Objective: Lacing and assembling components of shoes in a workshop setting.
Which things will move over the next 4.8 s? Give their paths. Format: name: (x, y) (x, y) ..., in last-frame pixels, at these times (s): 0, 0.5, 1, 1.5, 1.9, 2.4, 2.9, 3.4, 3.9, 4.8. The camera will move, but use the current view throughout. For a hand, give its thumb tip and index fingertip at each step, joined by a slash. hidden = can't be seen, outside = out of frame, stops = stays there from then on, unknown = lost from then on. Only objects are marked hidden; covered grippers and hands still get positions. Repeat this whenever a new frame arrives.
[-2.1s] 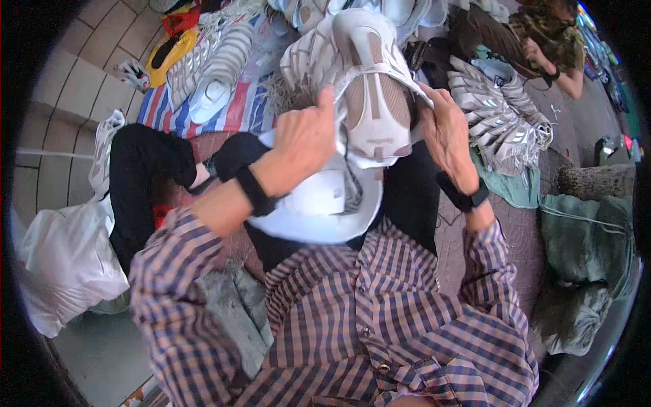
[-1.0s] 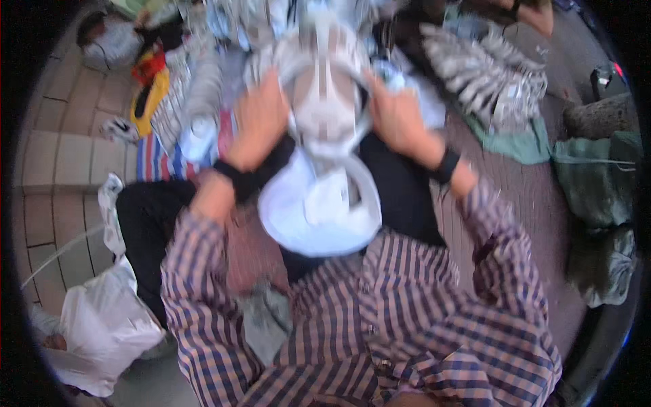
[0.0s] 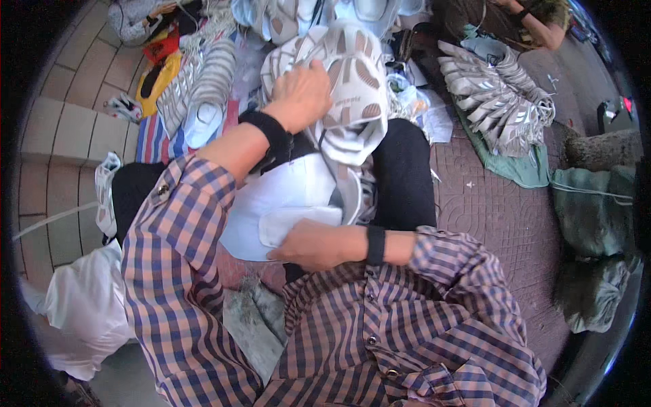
white and tan shoe upper: (348, 86) (315, 91) (324, 90) (324, 100) (328, 94) stops
shoe upper with pale blue lining: (293, 209) (334, 224) stops
white shoelace: hidden hidden hidden (367, 111) (414, 84) (556, 99) (246, 98) (283, 172) (330, 173) (327, 179)
left hand: (318, 91)/(308, 75) (266, 115)/(265, 86) (310, 140)/(333, 101) (323, 175)/(335, 130) (422, 94)/(444, 46) (415, 61)/(425, 68) unknown
right hand: (298, 265)/(272, 256) (361, 137)/(340, 102) (360, 123)/(355, 101) (371, 110)/(378, 113) (439, 67)/(424, 68) (627, 163)/(627, 153) (514, 124)/(509, 118) (518, 138)/(517, 128) (389, 79)/(383, 75) (356, 82)/(353, 77)

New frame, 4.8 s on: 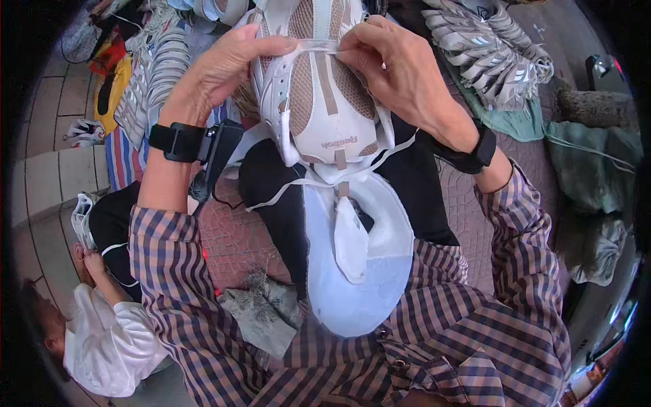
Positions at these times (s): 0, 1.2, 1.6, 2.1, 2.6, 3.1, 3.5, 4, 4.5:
white and tan shoe upper: (321, 71) (308, 76) (305, 74) (318, 76) (309, 62) (315, 71) (306, 63) (315, 53) (308, 68)
white shoelace: (331, 183) (325, 186) (324, 183) (331, 185) (318, 168) (331, 174) (321, 173) (330, 160) (349, 164)
left hand: (297, 44)/(301, 34) (279, 45)/(292, 38) (277, 45)/(289, 37) (285, 47)/(297, 37) (290, 56)/(284, 36) (294, 81)/(288, 73) (276, 65)/(273, 45) (275, 58)/(272, 49) (245, 39)/(238, 40)
right hand: (352, 54)/(348, 48) (333, 62)/(331, 50) (322, 54)/(331, 48) (333, 58)/(336, 55) (324, 49)/(325, 36) (331, 81)/(327, 57) (322, 56)/(319, 40) (322, 41)/(320, 35) (337, 79)/(346, 62)

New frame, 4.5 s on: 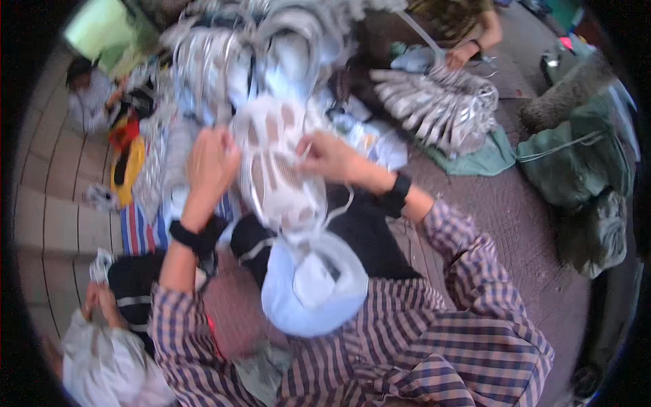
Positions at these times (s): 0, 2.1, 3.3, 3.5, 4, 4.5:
white shoelace: (315, 230) (274, 156) (291, 166) (289, 164) (284, 154) (273, 154)
left hand: (234, 145)/(230, 145) (109, 264)/(108, 247) (296, 178)/(289, 173) (296, 192)/(302, 202) (261, 176)/(257, 165) (235, 160)/(236, 155)
right hand: (298, 168)/(304, 154) (393, 171)/(386, 166) (316, 148)/(310, 142) (319, 170)/(310, 151) (313, 150)/(309, 149) (303, 146)/(304, 147)

